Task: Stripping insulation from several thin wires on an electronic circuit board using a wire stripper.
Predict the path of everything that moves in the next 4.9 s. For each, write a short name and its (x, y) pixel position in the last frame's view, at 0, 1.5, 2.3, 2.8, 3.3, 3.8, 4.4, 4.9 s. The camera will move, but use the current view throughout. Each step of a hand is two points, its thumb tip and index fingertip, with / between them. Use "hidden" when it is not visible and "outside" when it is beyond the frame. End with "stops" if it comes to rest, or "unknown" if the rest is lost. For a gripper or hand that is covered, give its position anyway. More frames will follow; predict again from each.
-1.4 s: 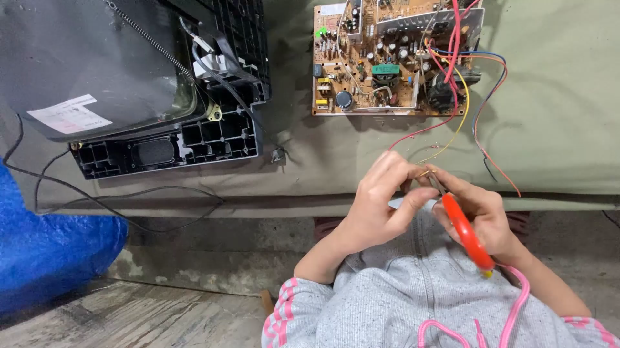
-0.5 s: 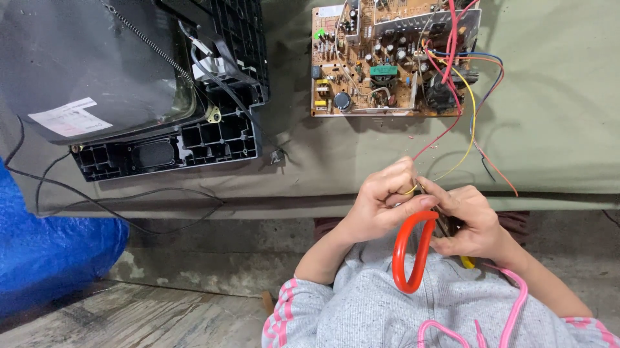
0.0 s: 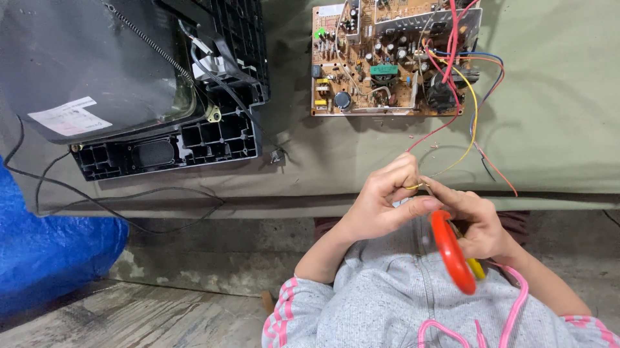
scissors with red and yellow handles: (450, 227) (454, 212) (434, 214) (476, 197) (472, 213) (465, 221) (464, 215) (462, 214)
thin yellow wire: (475, 130) (451, 122) (471, 128) (468, 124) stops
thin red wire: (449, 123) (434, 124) (446, 121) (443, 122) stops
left hand: (436, 204)/(395, 200) (426, 192)/(394, 198) (428, 188)/(393, 198) (404, 181)/(394, 186) (410, 173)/(412, 173) (407, 171)/(410, 181) (418, 177)/(414, 171) (414, 174)/(416, 174)
right hand: (441, 248)/(426, 190) (444, 223)/(413, 171) (416, 232)/(419, 179) (458, 207)/(468, 136) (481, 235)/(434, 156) (477, 247)/(421, 176) (467, 239)/(427, 169) (471, 233)/(426, 169)

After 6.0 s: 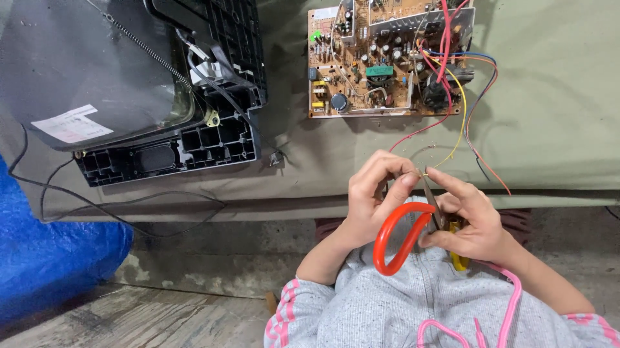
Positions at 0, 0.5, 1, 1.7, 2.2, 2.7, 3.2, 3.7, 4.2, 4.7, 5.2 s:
scissors with red and yellow handles: (437, 217) (436, 216) (434, 212) (428, 222) (446, 218) (461, 225) (454, 225) (441, 225) (434, 228) (472, 227) (450, 233)
thin yellow wire: (463, 124) (457, 126) (453, 129) (457, 129) (462, 128) (449, 127) (443, 126) (439, 127) (463, 129) (451, 128) (434, 128)
thin red wire: (436, 124) (435, 124) (431, 125) (428, 127) (431, 125) (429, 125) (425, 125) (424, 125) (436, 125) (434, 126) (418, 129)
left hand: (412, 175)/(415, 176) (411, 176)/(414, 179) (415, 183)/(417, 180) (417, 207)/(411, 203) (410, 189)/(412, 187) (407, 185)/(414, 184) (404, 184)/(414, 182) (416, 195)/(411, 189) (412, 203)/(407, 205) (414, 192)/(410, 188) (396, 185)/(402, 188)
right hand: (423, 240)/(432, 171) (422, 236)/(429, 176) (417, 224)/(429, 180) (409, 237)/(425, 192) (427, 236)/(449, 184) (453, 237)/(422, 177) (442, 227)/(417, 187) (441, 247)/(427, 183) (418, 247)/(422, 190) (484, 242)/(432, 182) (459, 240)/(415, 190)

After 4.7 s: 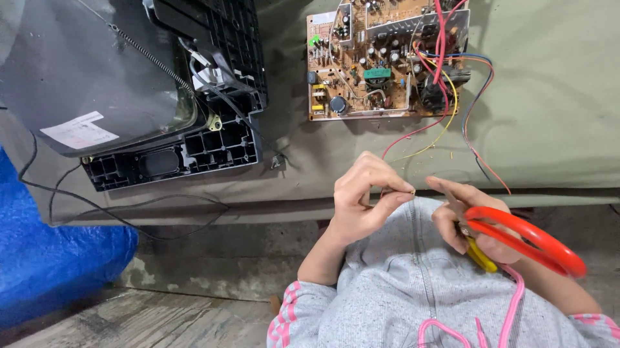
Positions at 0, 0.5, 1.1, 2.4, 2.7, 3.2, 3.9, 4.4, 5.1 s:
scissors with red and yellow handles: (469, 224) (448, 231) (435, 238) (433, 223) (430, 222) (430, 224) (428, 218) (441, 215) (438, 218)
thin yellow wire: (446, 128) (434, 127) (427, 129) (444, 129) (442, 130) (444, 131) (446, 134) (453, 132) (456, 132)
thin red wire: (429, 126) (417, 128) (409, 132) (422, 130) stops
left hand: (411, 191)/(407, 187) (394, 184)/(399, 187) (390, 192)/(395, 196) (400, 184)/(403, 192) (394, 183)/(401, 199) (398, 187)/(404, 209) (406, 189)/(409, 213) (416, 189)/(421, 182) (419, 230)/(410, 205)
right hand: (481, 239)/(429, 181) (456, 237)/(414, 190) (436, 252)/(420, 198) (420, 241)/(420, 187) (417, 239)/(418, 188) (416, 241)/(417, 187) (414, 219)/(414, 185) (427, 220)/(431, 184) (420, 228)/(428, 187)

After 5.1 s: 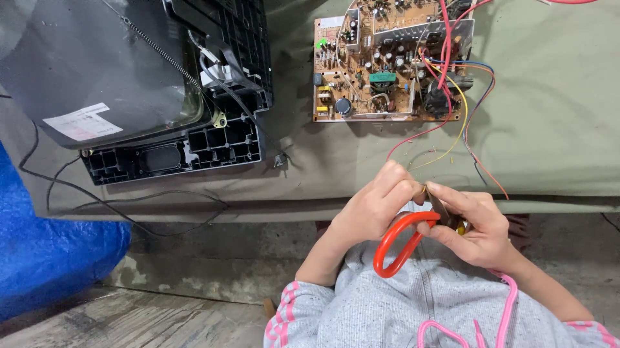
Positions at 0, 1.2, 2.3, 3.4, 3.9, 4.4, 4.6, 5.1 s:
scissors with red and yellow handles: (441, 217) (456, 237) (492, 222) (469, 211) (498, 195) (485, 188) (471, 191) (456, 197)
thin yellow wire: (461, 132) (449, 131) (448, 131) (448, 131) (446, 139) stops
thin red wire: (431, 130) (431, 129) (431, 129) (432, 127) (418, 132) (411, 134) (415, 139) (421, 140)
left hand: (425, 226)/(415, 202) (409, 183)/(415, 185) (412, 190)/(414, 189) (414, 182)/(422, 177) (363, 146)/(376, 136) (383, 193)/(386, 187) (387, 195)/(385, 191) (381, 168)/(384, 168)
right hand: (422, 227)/(432, 186) (450, 231)/(435, 172) (479, 230)/(446, 172) (469, 217)/(431, 169) (515, 191)/(467, 150) (505, 183)/(461, 146) (488, 187)/(445, 153) (468, 190)/(426, 161)

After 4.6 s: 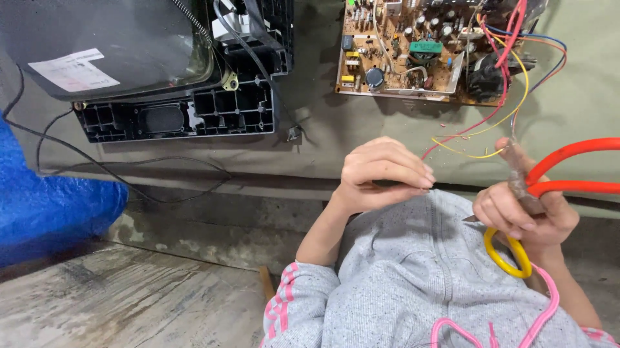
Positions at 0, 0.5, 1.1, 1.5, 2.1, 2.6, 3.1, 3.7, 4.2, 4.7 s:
scissors with red and yellow handles: (525, 193) (505, 198) (561, 194) (522, 231) (496, 237) (481, 222) (480, 221) (501, 213) (554, 228) (504, 226)
thin yellow wire: (494, 127) (494, 127) (484, 127) (514, 129) (496, 121) (500, 124) (503, 127) (508, 124) (500, 123) (514, 129)
thin red wire: (474, 127) (480, 129) (488, 124) (495, 119) stops
left hand: (428, 190)/(428, 185) (425, 158)/(428, 157) (417, 153)/(415, 154) (450, 163)/(446, 165) (455, 162)/(457, 158) (438, 164)/(457, 173) (427, 169)/(455, 176) (459, 172)/(458, 173) (440, 156)/(443, 160) (449, 165)/(453, 176)
right hand: (549, 191)/(498, 145) (523, 192)/(471, 152) (581, 194)/(527, 145) (517, 223)/(470, 164) (493, 240)/(478, 171) (473, 235)/(465, 172) (473, 235)/(462, 179) (515, 220)/(471, 170) (534, 218)/(518, 181) (493, 218)/(458, 165)

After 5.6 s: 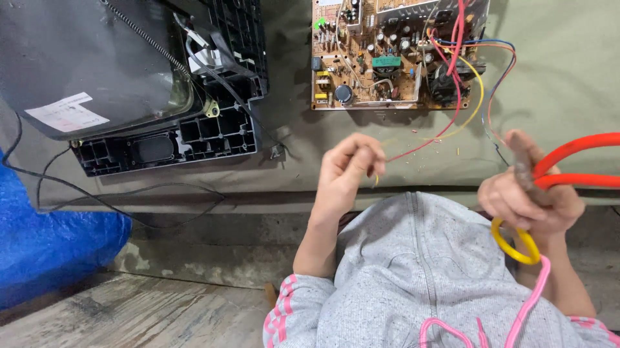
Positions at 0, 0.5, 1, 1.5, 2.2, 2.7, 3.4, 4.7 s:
scissors with red and yellow handles: (532, 184) outside (605, 188) (517, 193) (494, 191) (521, 190) outside (449, 214)
thin yellow wire: (454, 131) (430, 120) (433, 149) (413, 139) (431, 175) stops
thin red wire: (446, 130) (416, 122) (421, 140) (423, 130) stops
thin blue wire: (496, 85) (496, 85) (496, 85) (485, 97) (448, 157) (459, 130) (474, 127) (480, 119)
thin orange wire: (490, 104) (490, 104) (490, 104) (470, 117) (453, 138) (471, 121) (500, 124) (508, 128)
left hand: (369, 148)/(381, 158) (335, 147)/(338, 130) (338, 191)/(347, 169) (299, 210)/(298, 197) (390, 278)/(403, 277) (334, 218)/(346, 232) (299, 192)/(313, 192) (427, 190)/(425, 184)
right hand: (553, 190)/(511, 134) outside (560, 170)/(606, 118) (468, 182)/(495, 135) (455, 197)/(435, 136) (464, 190)/(478, 126) outside (431, 231)/(433, 168)

